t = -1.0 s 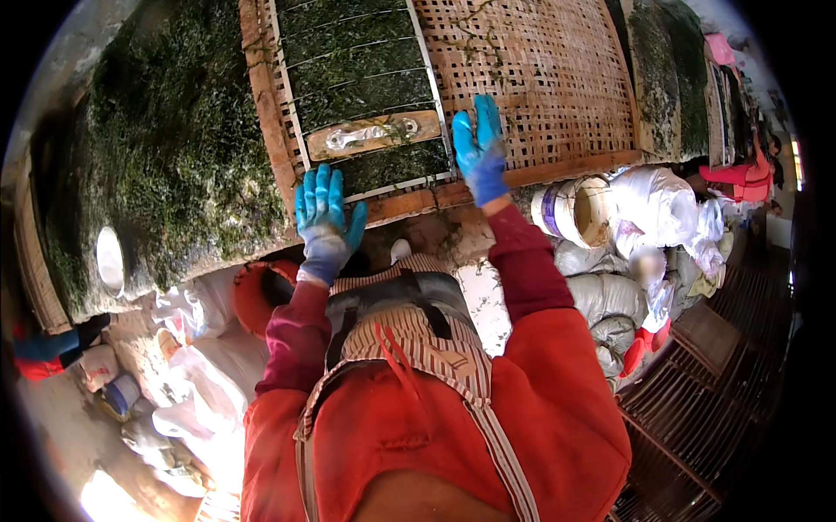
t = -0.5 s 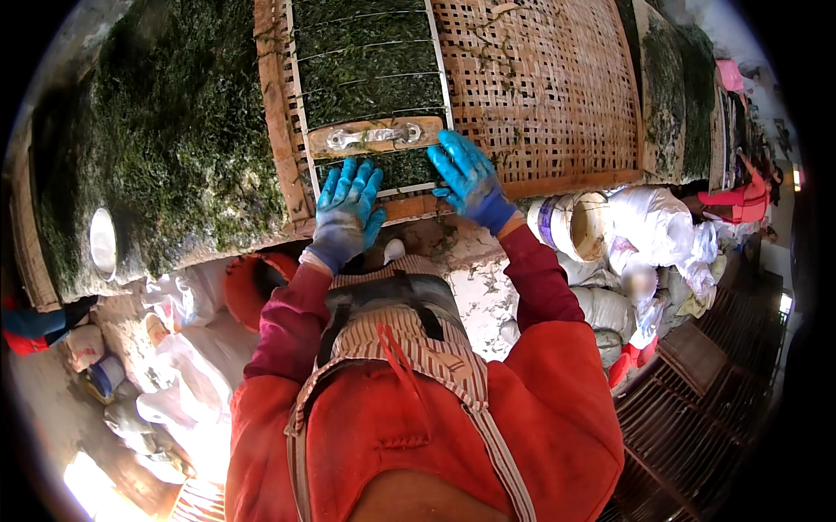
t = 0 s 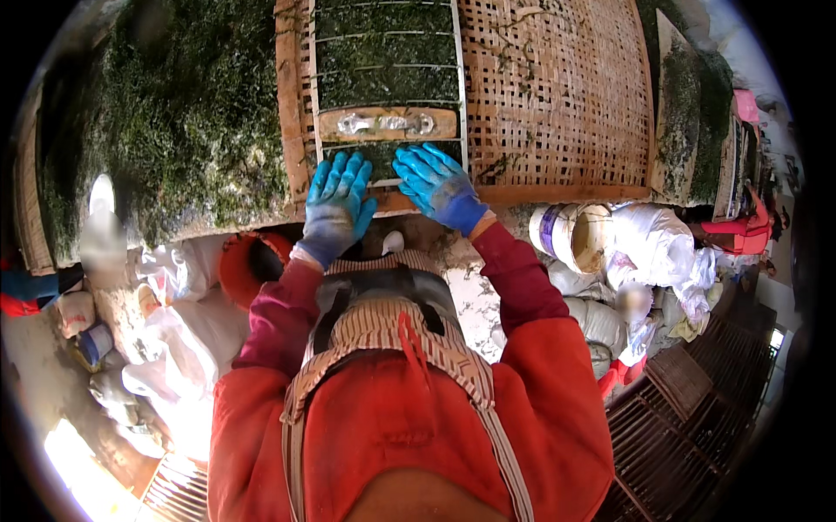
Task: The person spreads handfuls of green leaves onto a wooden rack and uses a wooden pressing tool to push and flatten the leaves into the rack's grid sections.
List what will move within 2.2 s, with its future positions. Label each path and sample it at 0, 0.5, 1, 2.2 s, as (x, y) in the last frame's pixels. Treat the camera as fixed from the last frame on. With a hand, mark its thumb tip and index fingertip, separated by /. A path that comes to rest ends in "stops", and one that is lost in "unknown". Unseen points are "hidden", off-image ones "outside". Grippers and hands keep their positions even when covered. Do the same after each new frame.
wooden pressing tool with metal handle: (388, 124) (388, 124) (390, 129) (389, 165)
left hand: (374, 202)/(369, 163) (339, 206)/(336, 175) (384, 139)/(386, 112) (403, 171)/(399, 157)
right hand: (409, 192)/(399, 165) (388, 206)/(379, 177) (422, 189)/(418, 166) (476, 139)/(478, 115)

